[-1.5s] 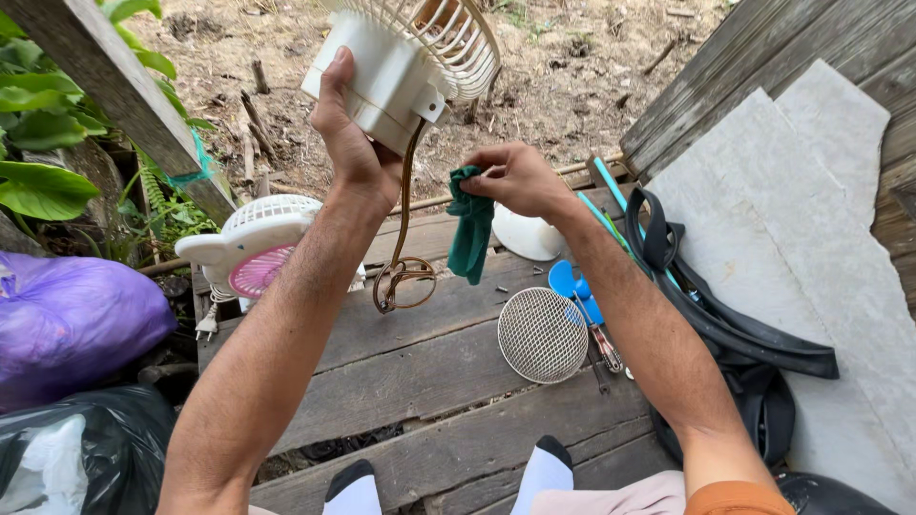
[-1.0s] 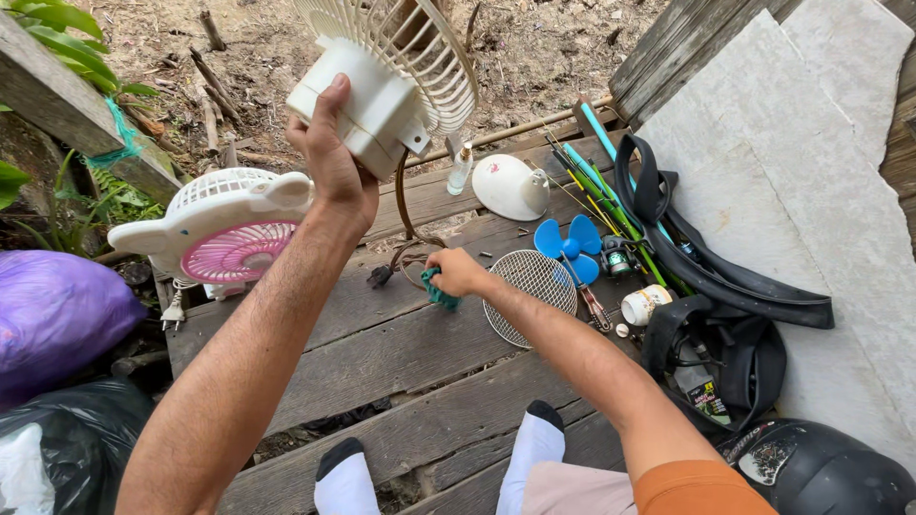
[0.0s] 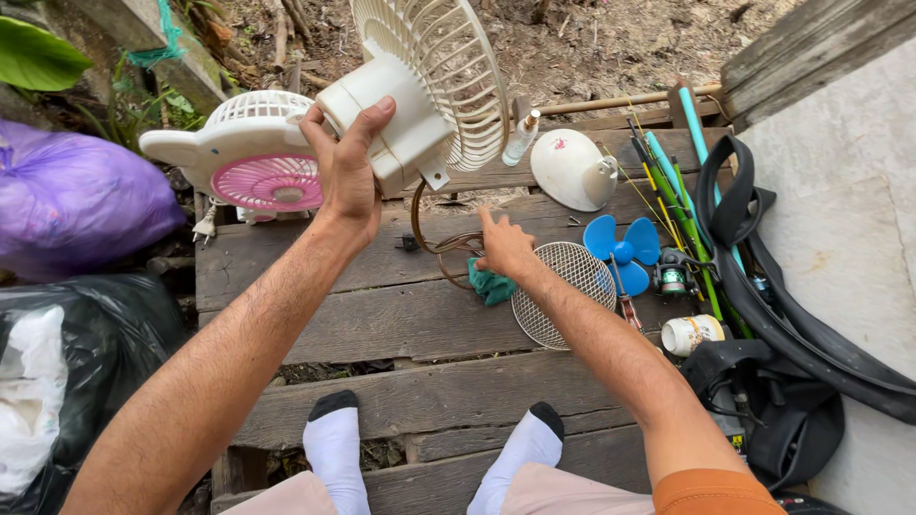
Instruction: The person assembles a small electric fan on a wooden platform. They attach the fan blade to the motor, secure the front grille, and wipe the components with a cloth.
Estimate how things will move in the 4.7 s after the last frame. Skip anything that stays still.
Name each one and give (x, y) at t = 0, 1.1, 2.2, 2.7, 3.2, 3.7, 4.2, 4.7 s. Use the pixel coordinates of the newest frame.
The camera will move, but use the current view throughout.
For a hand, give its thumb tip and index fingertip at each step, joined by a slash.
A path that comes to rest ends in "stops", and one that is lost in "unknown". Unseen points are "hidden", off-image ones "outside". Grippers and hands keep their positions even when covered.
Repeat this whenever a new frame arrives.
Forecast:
white fan head with motor and rear grille: (406, 100) (329, 132) (474, 122) (451, 122) (422, 109) (388, 106) (407, 123) (415, 123)
green cloth: (491, 283) (468, 285) stops
white fan base: (572, 170) (572, 170) (570, 166) (612, 158) (616, 180) (497, 244) (480, 237) (483, 240)
left hand: (383, 112)/(331, 98) (327, 160)/(243, 123) (471, 156)/(397, 117) (445, 155)/(367, 125) (395, 146)/(356, 114) (381, 146)/(303, 118) (421, 170)/(342, 121) (426, 169)/(352, 124)
right hand: (474, 262)/(485, 219) (395, 266)/(390, 244) (593, 175)/(603, 158) (638, 133)/(656, 138) (675, 114)/(685, 111) (490, 216)/(493, 188) (439, 247)/(442, 198) (434, 245)/(448, 200)

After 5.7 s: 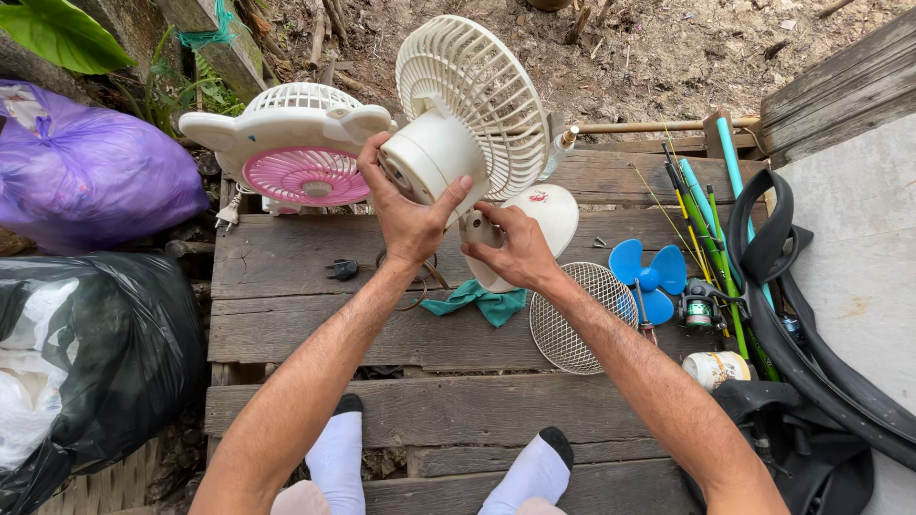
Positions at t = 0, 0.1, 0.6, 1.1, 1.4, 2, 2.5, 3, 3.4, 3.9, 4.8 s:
white fan head with motor and rear grille: (452, 134) (452, 135) (452, 139) (440, 133) (437, 131) (438, 135) (479, 127) (506, 121) (492, 127) (479, 147) (469, 161)
white fan base: (521, 237) (522, 238) (522, 236) (531, 219) (530, 219) (525, 211) (536, 228) (515, 248) (501, 257) (480, 263) (448, 250)
left hand: (462, 182)/(387, 136) (463, 183)/(387, 138) (461, 185)/(388, 139) (446, 179)/(372, 134) (442, 177)/(367, 134) (456, 180)/(367, 144) (479, 200)/(420, 134) (453, 194)/(421, 175) (464, 200)/(455, 162) (466, 212)/(456, 192) (470, 208)/(459, 193)
right hand: (464, 250)/(477, 204) (466, 247)/(479, 200) (464, 242)/(476, 210) (457, 239)/(465, 211) (453, 234)/(460, 208) (450, 226)/(458, 205) (493, 210)/(495, 201) (526, 212)/(515, 221) (522, 212)/(504, 216) (515, 209)/(485, 208) (493, 215)/(487, 216)

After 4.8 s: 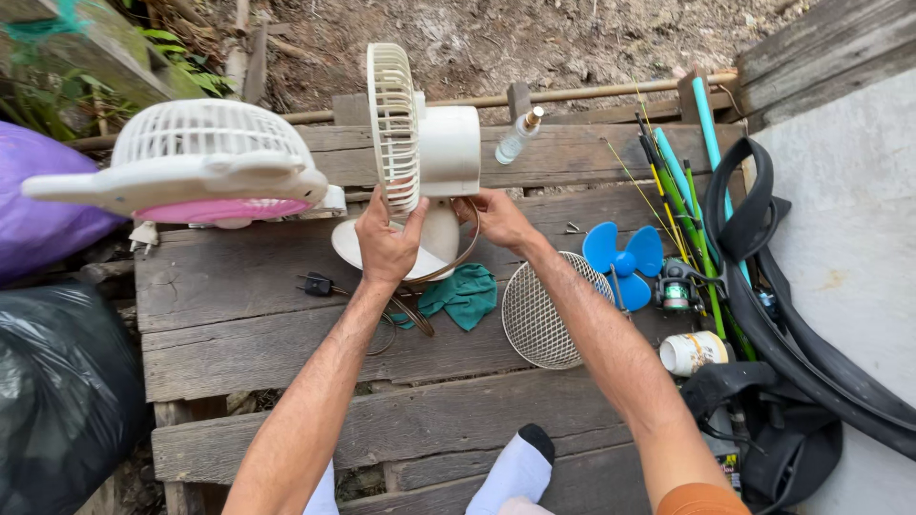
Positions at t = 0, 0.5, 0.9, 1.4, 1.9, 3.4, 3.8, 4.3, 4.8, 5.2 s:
white fan head with motor and rear grille: (422, 143) (429, 142) (431, 142) (435, 143) (438, 140) (424, 138) (425, 136) (422, 137) (444, 143) (439, 139)
white fan base: (406, 246) (407, 239) (410, 241) (409, 240) (408, 239) (387, 241) stops
small metal bolt: hidden hidden (521, 244) (499, 230) (471, 212) hidden hidden hidden hidden hidden
left hand: (424, 202)/(410, 185) (428, 200)/(415, 184) (431, 200)/(417, 181) (432, 201)/(418, 181) (435, 199)/(421, 181) (426, 194)/(410, 176) (428, 195)/(415, 177) (428, 194)/(415, 180) (436, 202)/(426, 175) (435, 199)/(426, 179)
right hand: (455, 202)/(449, 201) (458, 208)/(455, 204) (483, 216)/(478, 204) (514, 232)/(511, 225) (481, 215)/(481, 209) (447, 209)/(441, 195) (440, 202)/(451, 208) (447, 202)/(457, 206) (439, 210)/(459, 213) (445, 205)/(461, 212)

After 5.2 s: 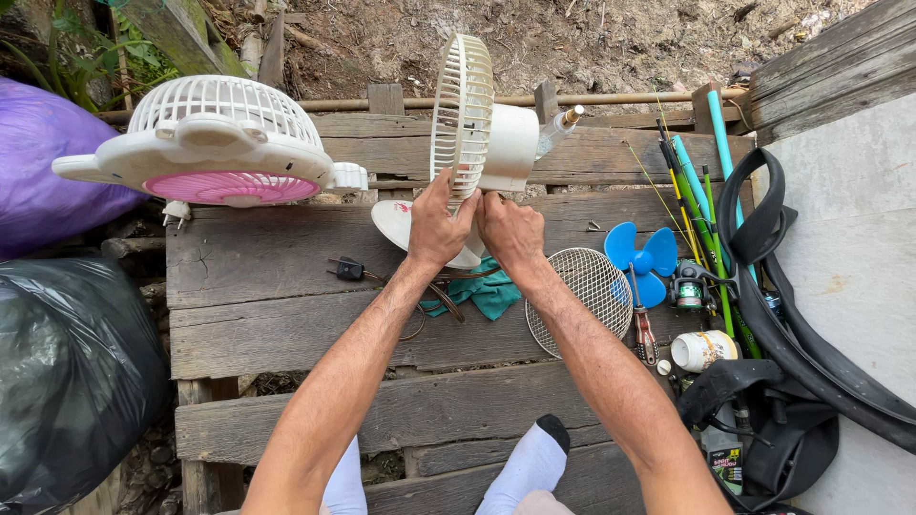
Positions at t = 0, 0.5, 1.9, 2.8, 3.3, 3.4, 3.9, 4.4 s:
white fan base: (426, 232) (431, 232) (436, 233) (442, 235) (452, 223) (452, 221) (432, 219) (432, 222)
left hand: (476, 192)/(469, 172) (476, 193)/(466, 170) (474, 191)/(460, 169) (481, 195)/(469, 173) (484, 169)/(470, 148) (484, 164)/(472, 145) (487, 183)/(477, 169) (537, 223)/(534, 206)
right hand: (479, 200)/(493, 207) (481, 196)/(494, 201) (481, 193)/(490, 194) (487, 195)/(495, 193) (501, 204)/(507, 210) (507, 207)/(512, 212) (517, 216)/(519, 213) (633, 253)/(639, 249)

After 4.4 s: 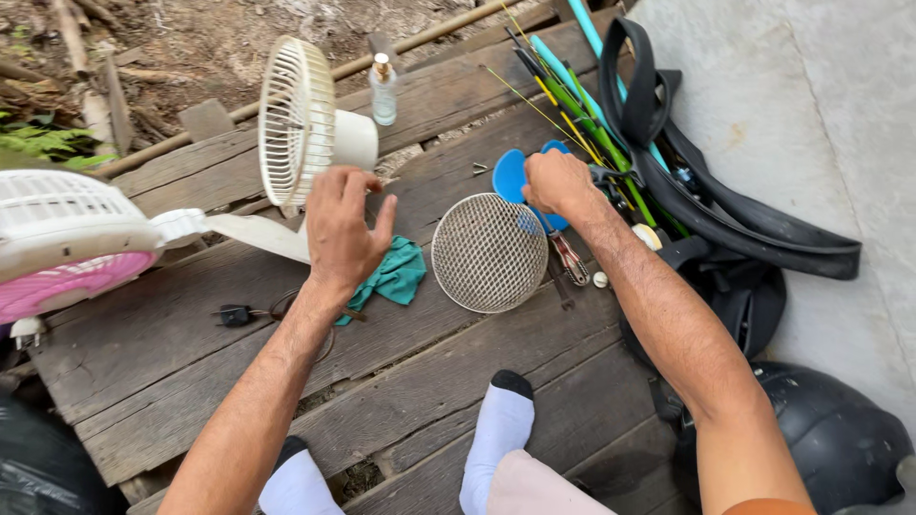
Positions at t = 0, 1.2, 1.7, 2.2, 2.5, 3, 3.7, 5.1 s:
screwdriver with stars-and-stripes handle: (565, 253) (413, 215) (387, 204) (379, 199) (378, 197) (369, 197) (361, 197) (370, 193)
left hand: (389, 203)/(374, 189) (382, 215)/(396, 206) (375, 202)/(384, 193) (369, 200)/(380, 190) stops
right hand: (529, 188)/(537, 181) (424, 228)/(416, 207) (405, 221)/(396, 195) (401, 206)/(391, 190) (400, 204)/(389, 187) (404, 202)/(377, 187) (391, 205)/(379, 197) (386, 206)/(397, 171)

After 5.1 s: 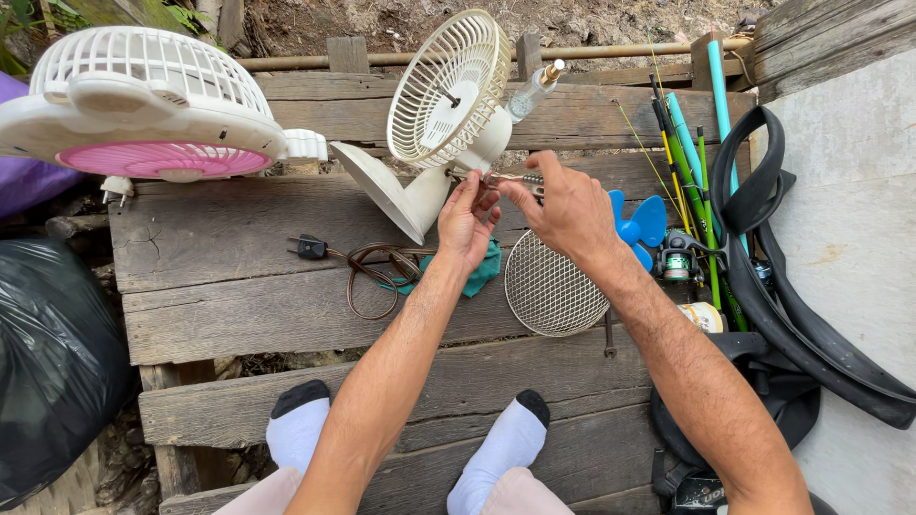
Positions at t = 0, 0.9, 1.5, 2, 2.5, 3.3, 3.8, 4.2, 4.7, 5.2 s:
white fan base: (395, 193) (395, 193) (395, 193) (395, 193) (395, 193) (395, 193) (395, 193) (395, 193) (368, 176) (398, 206)
screwdriver with stars-and-stripes handle: (501, 180) (503, 181) (507, 180) (505, 184) (504, 183) (505, 181) (504, 180) (510, 179) (574, 154) (555, 154)
left hand: (470, 178)/(478, 177) (471, 177)/(476, 179) (471, 178)/(475, 178) (470, 178)/(477, 178) (470, 176)/(476, 176) (470, 176)/(476, 175) (471, 177)/(475, 174) (471, 179)/(475, 178) (476, 158)/(444, 115) (462, 153)/(448, 140)
right hand: (506, 197)/(530, 167) (511, 186)/(534, 170) (508, 196)/(535, 162) (514, 210)/(532, 169) (513, 209)/(525, 165) (509, 201)/(533, 166) (509, 201)/(529, 166) (509, 189)/(538, 179) (605, 151)/(595, 166) (528, 178)/(530, 168)

